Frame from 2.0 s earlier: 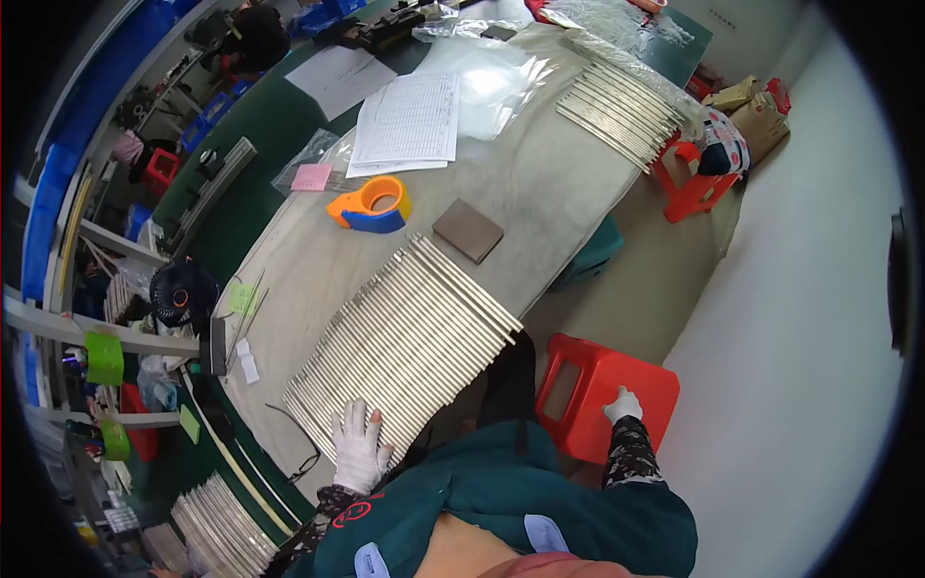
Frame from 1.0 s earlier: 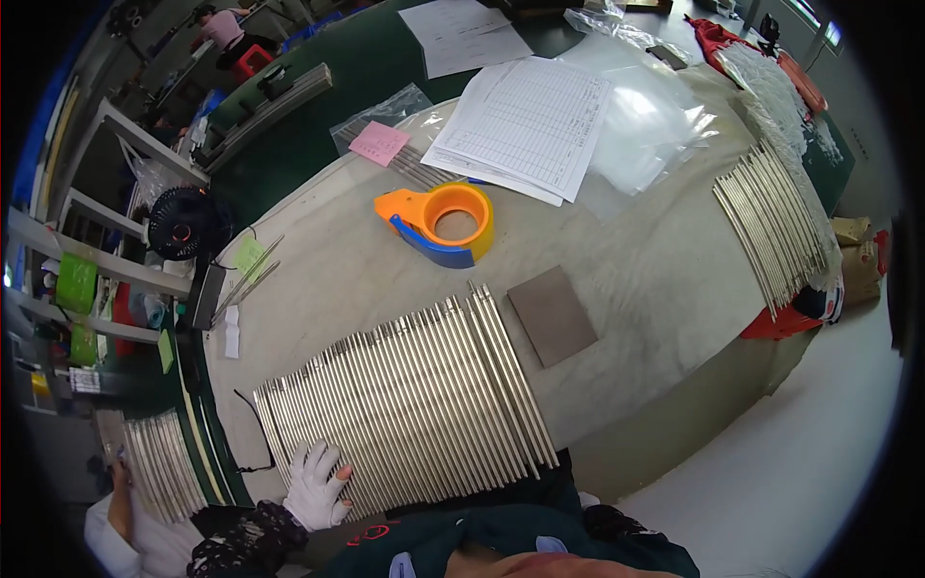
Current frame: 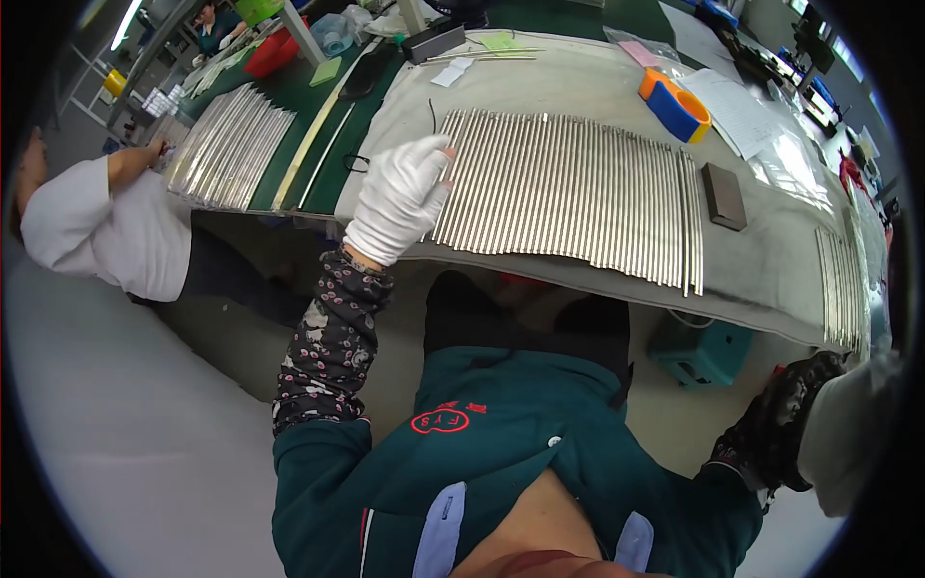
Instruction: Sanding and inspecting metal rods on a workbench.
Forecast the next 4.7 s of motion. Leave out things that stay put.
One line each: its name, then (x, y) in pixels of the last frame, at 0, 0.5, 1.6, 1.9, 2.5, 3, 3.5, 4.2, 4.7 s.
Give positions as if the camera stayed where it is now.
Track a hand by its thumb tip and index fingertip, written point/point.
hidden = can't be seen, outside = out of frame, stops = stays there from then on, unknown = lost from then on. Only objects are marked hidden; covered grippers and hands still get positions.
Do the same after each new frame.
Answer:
black-framed eyeglasses: (358, 163) (395, 178) (553, 240) (581, 309) hidden hidden hidden hidden hidden
left hand: (445, 183)/(450, 156) (358, 162)/(346, 159) (429, 195)/(380, 171) (457, 291)/(410, 225) (274, 521)/(251, 391) (297, 304)/(261, 184) (433, 100)/(430, 100) (446, 126)/(447, 119) (445, 126)/(445, 118)

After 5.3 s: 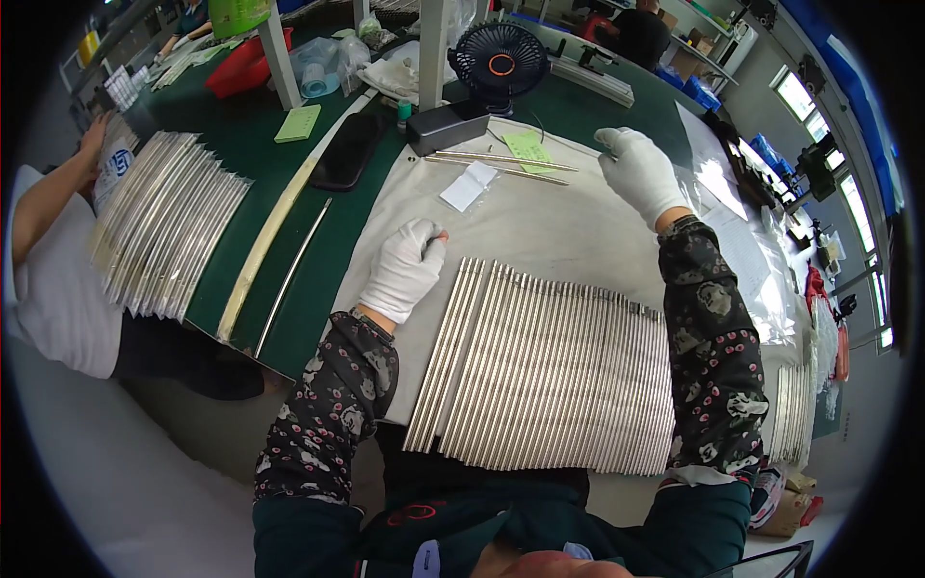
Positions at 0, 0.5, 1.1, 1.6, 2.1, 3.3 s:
dark blue desk fan: (499, 62) (494, 54) (495, 73) (509, 75) (501, 63) (656, 63)
left hand: (441, 241)/(438, 240) (445, 272)/(442, 267) (449, 279)/(446, 278) (452, 280)/(452, 277) (439, 281)/(437, 276) (485, 223)/(484, 216)
right hand: (606, 153)/(601, 135) (531, 48)/(542, 36) (472, 31)/(496, 47) (482, 40)/(502, 49) (515, 75)/(510, 45) (661, 101)/(683, 73)

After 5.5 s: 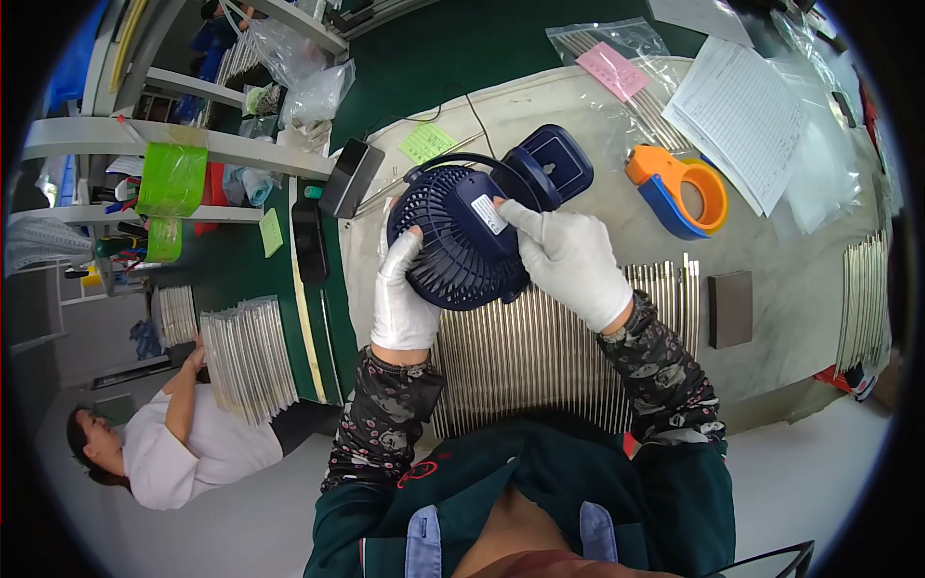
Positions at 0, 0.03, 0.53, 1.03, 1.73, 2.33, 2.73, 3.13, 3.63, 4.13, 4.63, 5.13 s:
dark blue desk fan: (465, 236) (465, 235) (463, 233) (468, 229) (471, 226) (471, 220) (474, 217) (473, 218) (474, 206) (489, 154) (491, 155) (422, 73)
left hand: (404, 227)/(411, 201) (404, 227)/(412, 202) (404, 223)/(415, 201) (410, 216)/(424, 198) (417, 209)/(431, 193) (418, 198)/(435, 185) (419, 192)/(438, 180) (410, 191)/(432, 181) (424, 177)/(443, 167) (390, 267)/(361, 247) (382, 321)/(354, 308) (388, 323)/(363, 306)
right hand: (524, 232)/(499, 204) (525, 231)/(499, 204) (520, 229)/(499, 202) (524, 222)/(505, 199) (527, 214)/(511, 192) (535, 209)/(518, 185) (534, 206)/(517, 185) (534, 203)/(519, 181) (484, 288)/(520, 167) (534, 181)/(564, 86) (554, 181)/(572, 94) (506, 63)/outside

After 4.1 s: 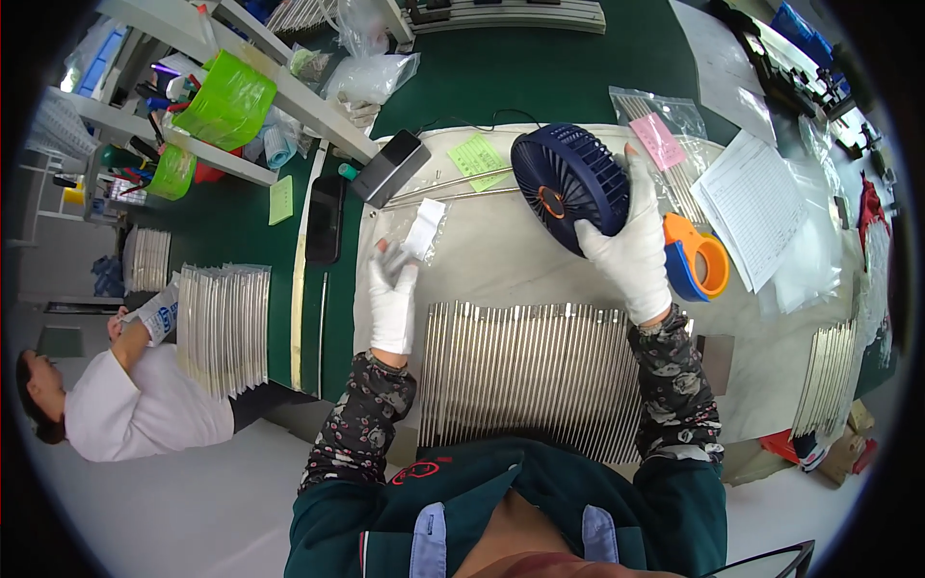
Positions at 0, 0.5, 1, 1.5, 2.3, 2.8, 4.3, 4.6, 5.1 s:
dark blue desk fan: (572, 188) (563, 188) (535, 96) (382, 70) (384, 81) stops
left hand: (410, 266)/(382, 238) (378, 317)/(354, 298) (384, 321)/(364, 298) (394, 324)/(377, 303) (392, 324)/(378, 305) (389, 323)/(376, 306) (352, 310)/(343, 288) stops
right hand: (583, 220)/(635, 148) (596, 225)/(636, 156) (593, 112)/(629, 46) (420, 64)/(430, 8) (423, 86)/(425, 29) (456, 70)/(477, 10) (613, 446)/(656, 404) (610, 454)/(652, 406) (627, 452)/(653, 415)

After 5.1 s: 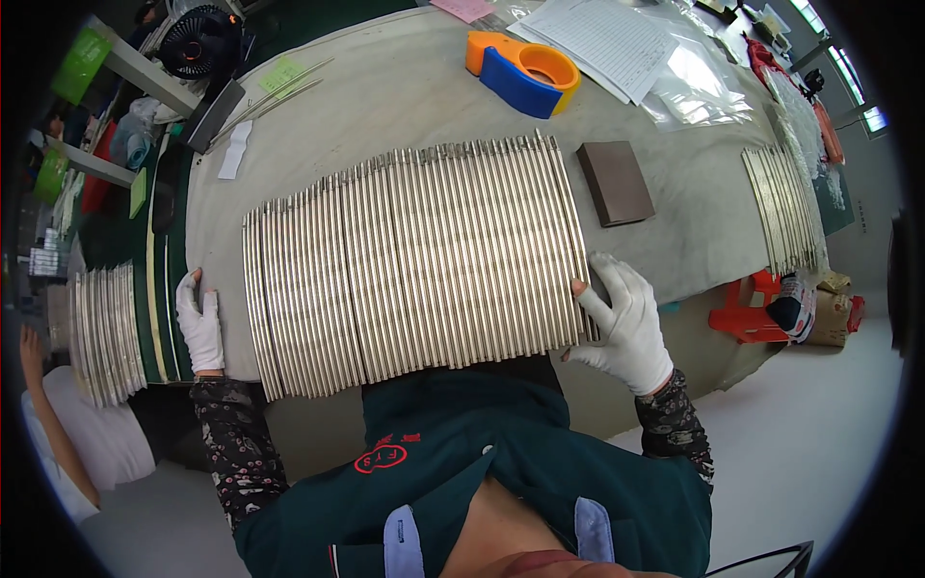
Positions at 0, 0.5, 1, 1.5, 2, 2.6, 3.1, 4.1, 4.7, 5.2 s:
brown sanding block: (616, 182) (616, 182) (616, 182) (610, 170) (552, 154) (542, 153) (557, 143) (575, 138) (594, 144) (610, 142)
left hand: (206, 294)/(193, 271) (208, 294)/(194, 273) (203, 282)/(186, 259) (554, 289)/(583, 234) (556, 298)/(577, 249) (552, 301)/(574, 251) (572, 293)/(596, 241) (589, 288)/(603, 239) (578, 290)/(595, 238) (582, 294)/(602, 238)
right hand: (572, 361)/(578, 285) (577, 352)/(578, 295) (562, 346)/(583, 288) (589, 193)/(629, 144) (547, 177)/(559, 138) (542, 178)/(546, 141) (556, 161)/(561, 131) (574, 158)/(578, 124) (591, 164)/(597, 133) (593, 157)/(599, 125)

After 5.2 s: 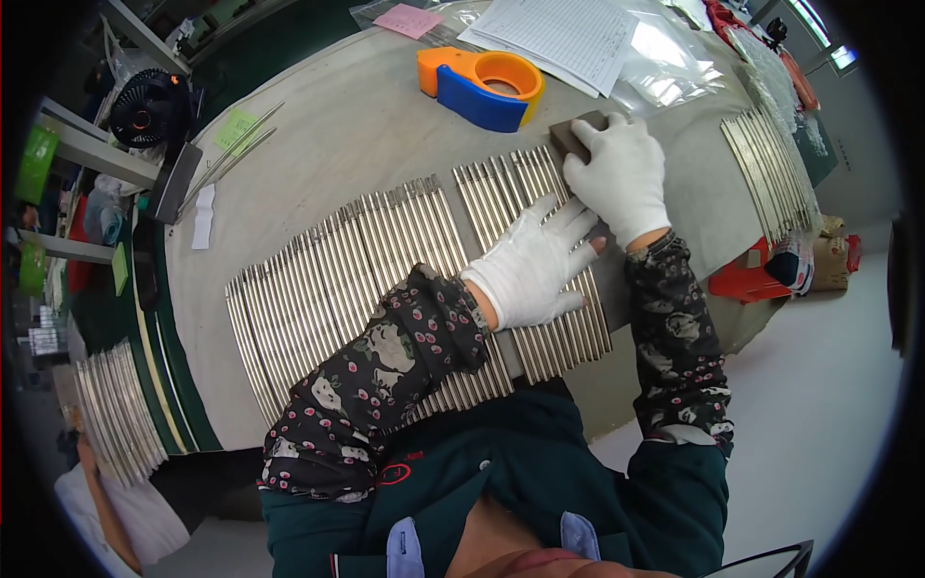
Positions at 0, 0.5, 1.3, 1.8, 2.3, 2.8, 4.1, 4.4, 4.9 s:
brown sanding block: (582, 142) (593, 137) (564, 138) (565, 139) (639, 151) (638, 169) (571, 166) (566, 180) (559, 180)
left hand: (577, 304)/(589, 242) (580, 298)/(597, 234) (581, 296)/(595, 234) (582, 298)/(591, 241) (578, 297)/(592, 238) (599, 344)/(629, 276) (585, 322)/(599, 262) stops
right hand: (567, 161)/(569, 125) (588, 154)/(594, 129) (563, 158)/(566, 125) (563, 156)/(563, 125) (635, 164)/(641, 134) (629, 187)/(642, 152) (571, 185)/(575, 155) (581, 196)/(586, 167) (577, 191)/(582, 160)

